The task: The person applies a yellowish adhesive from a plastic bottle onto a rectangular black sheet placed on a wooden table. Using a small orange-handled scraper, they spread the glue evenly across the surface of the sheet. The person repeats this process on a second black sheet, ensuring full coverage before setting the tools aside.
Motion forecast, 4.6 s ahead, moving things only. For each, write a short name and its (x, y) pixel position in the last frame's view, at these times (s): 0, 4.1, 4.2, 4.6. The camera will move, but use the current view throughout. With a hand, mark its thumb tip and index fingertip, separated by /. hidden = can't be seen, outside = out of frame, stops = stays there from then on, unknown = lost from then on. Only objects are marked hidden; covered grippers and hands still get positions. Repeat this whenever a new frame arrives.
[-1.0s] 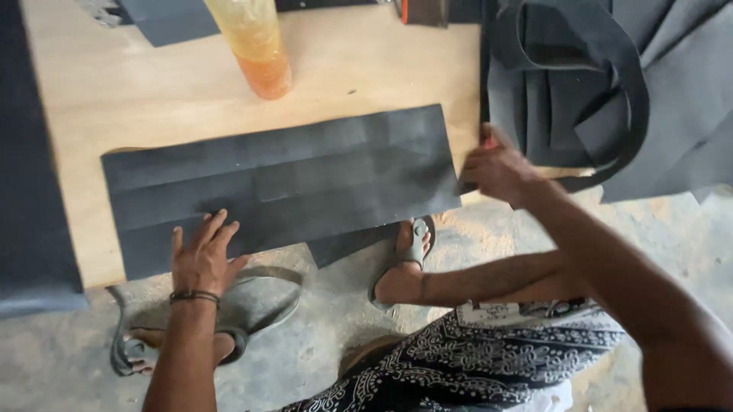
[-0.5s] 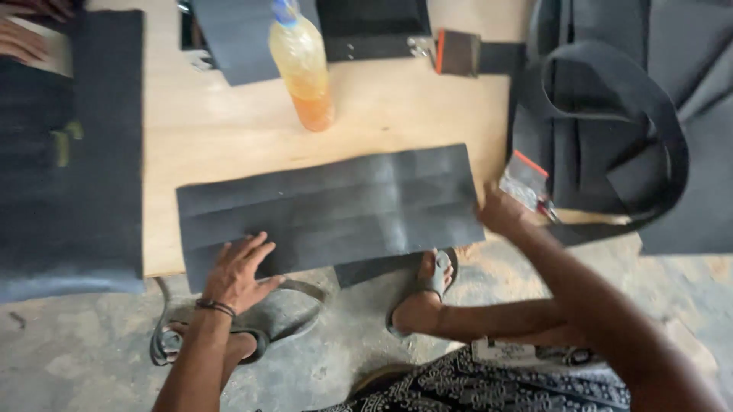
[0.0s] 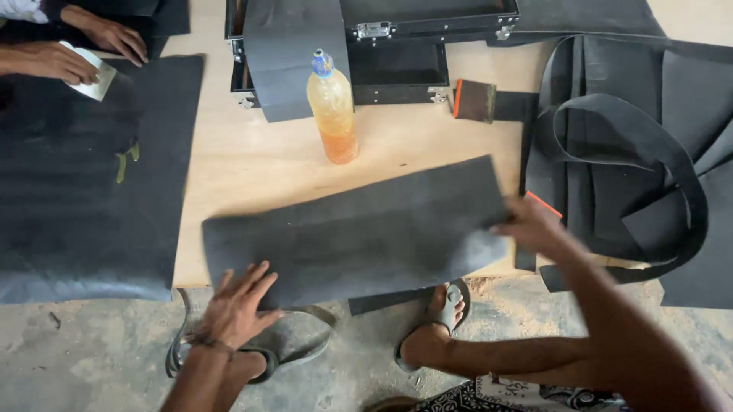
long black sheet with glossy streaks: (355, 235) (428, 41) stops
rectangular black sheet: hidden outside (711, 234) (571, 234)
left hand: (281, 313)/(274, 274) (340, 248)/(330, 217) (380, 233)/(378, 214) (398, 202)/(434, 207)
right hand: (497, 232)/(489, 212) outside unknown

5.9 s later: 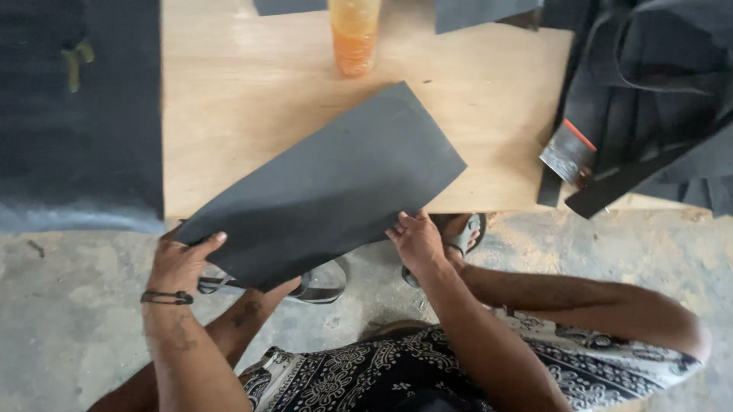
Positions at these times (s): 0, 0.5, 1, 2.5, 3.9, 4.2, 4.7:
rectangular black sheet: (326, 187) (334, 186) (352, 178) (361, 164) (367, 156) stops
plastic bottle of yellow-orange glue: (355, 23) (355, 23) (355, 23) (355, 23) outside (488, 63) (527, 63)
left hand: (227, 240)/(211, 230) (224, 181)/(200, 191) (225, 159)/(225, 154) (342, 179)/(340, 150) (266, 170)/(234, 142) (267, 171)/(233, 142) (275, 177)/(235, 142)
right hand: (398, 214)/(407, 208) (407, 222)/(415, 228) (417, 224)/(423, 224) (351, 172)/(352, 141) (368, 11)/outside (497, 105)/(454, 48) (486, 112)/(500, 77)

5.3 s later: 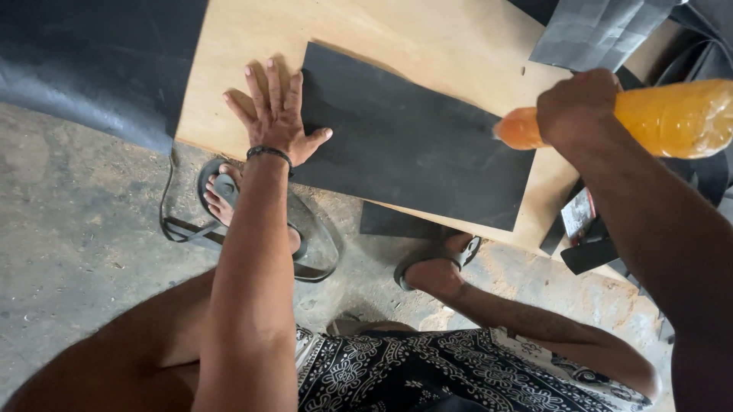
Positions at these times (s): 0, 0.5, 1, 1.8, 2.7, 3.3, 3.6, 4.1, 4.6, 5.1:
plastic bottle of yellow-orange glue: (624, 120) (571, 79) (532, 26) (533, 70) stops
orange-handled scraper: (578, 213) (578, 213) (578, 213) (562, 216) (564, 171) (581, 164) stops
left hand: (326, 131)/(295, 73) (324, 133)/(291, 75) (331, 146)/(300, 83) (430, 196)/(446, 146) (430, 221)/(432, 171) stops
right hand: (565, 134)/(577, 114) (533, 102)/(529, 70) (502, 45)/(533, 32) (544, 226)/(571, 207) (550, 182)/(544, 173) (571, 174)/(562, 163) (569, 165)/(561, 158) (571, 167)/(560, 161) stops

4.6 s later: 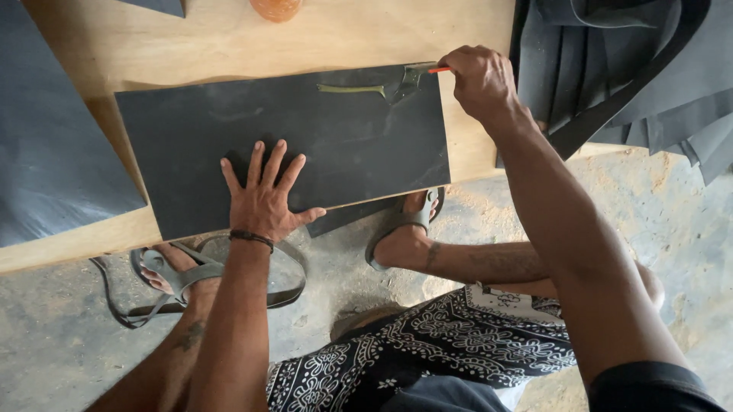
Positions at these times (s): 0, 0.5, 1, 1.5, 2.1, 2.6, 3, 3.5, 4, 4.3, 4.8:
orange-handled scraper: (433, 71) (434, 72) (435, 92) (437, 127) (439, 157) (442, 179) (449, 196) (401, 73) (393, 65) (393, 82) (403, 137)
right hand: (460, 60)/(445, 67) (463, 67)/(446, 69) (464, 88)/(448, 87) (468, 119)/(451, 120) (459, 150)/(448, 154) (460, 172)/(450, 177) (468, 185)/(457, 192) (436, 72)/(425, 70) (433, 57)/(420, 61) (427, 67)/(416, 77) (429, 130)/(420, 135)

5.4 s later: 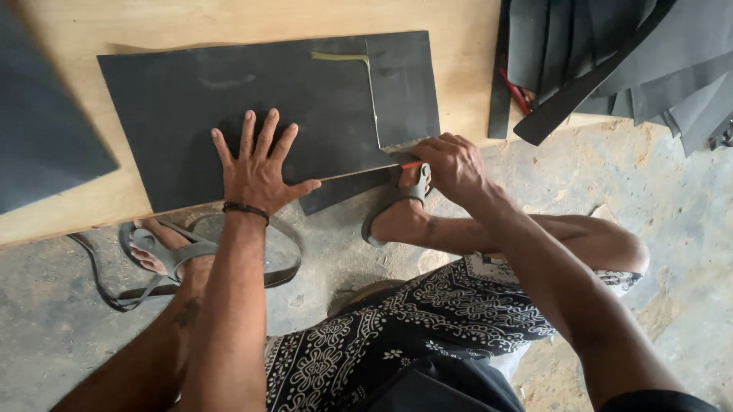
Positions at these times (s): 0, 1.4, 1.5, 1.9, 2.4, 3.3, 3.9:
orange-handled scraper: (407, 157) (353, 31) (355, 37) (362, 84) (373, 150) (312, 50) (302, 36)
left hand: (315, 183)/(295, 128) (321, 190)/(295, 131) (321, 191)/(296, 131) (319, 190)/(296, 131) (318, 185)/(296, 129) (305, 172)/(288, 127) (302, 171)/(284, 126)
right hand: (421, 154)/(415, 156) (389, 27)/(370, 27) (388, 31)/(370, 34) (393, 84)/(378, 86) (394, 151)/(384, 152) (346, 43)/(339, 51) (338, 32)/(328, 38)

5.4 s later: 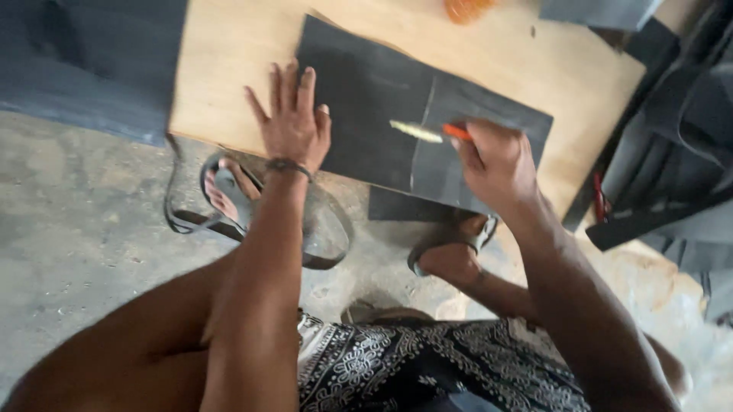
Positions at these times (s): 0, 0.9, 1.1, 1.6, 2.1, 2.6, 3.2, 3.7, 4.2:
rectangular black sheet: (415, 124) (380, 101) stops
orange-handled scraper: (438, 132) (324, 12) (318, 18) (323, 15) (317, 23) (309, 47) (294, 89) (281, 126) (279, 150)
left hand: (322, 112)/(312, 72) (293, 108)/(283, 65) (293, 107)/(282, 65) (293, 108)/(282, 64) (292, 107)/(279, 65) (261, 86)/(242, 50) (246, 74)/(232, 42) (256, 81)/(240, 42) (276, 82)/(261, 52)
right hand: (463, 142)/(450, 138) (354, 18)/(348, 18) (357, 25)/(344, 30) (359, 28)/(346, 25) (355, 34)/(340, 31) (349, 58)/(342, 62) (331, 97)/(323, 99) (319, 129)/(310, 138) (309, 153)/(293, 150)

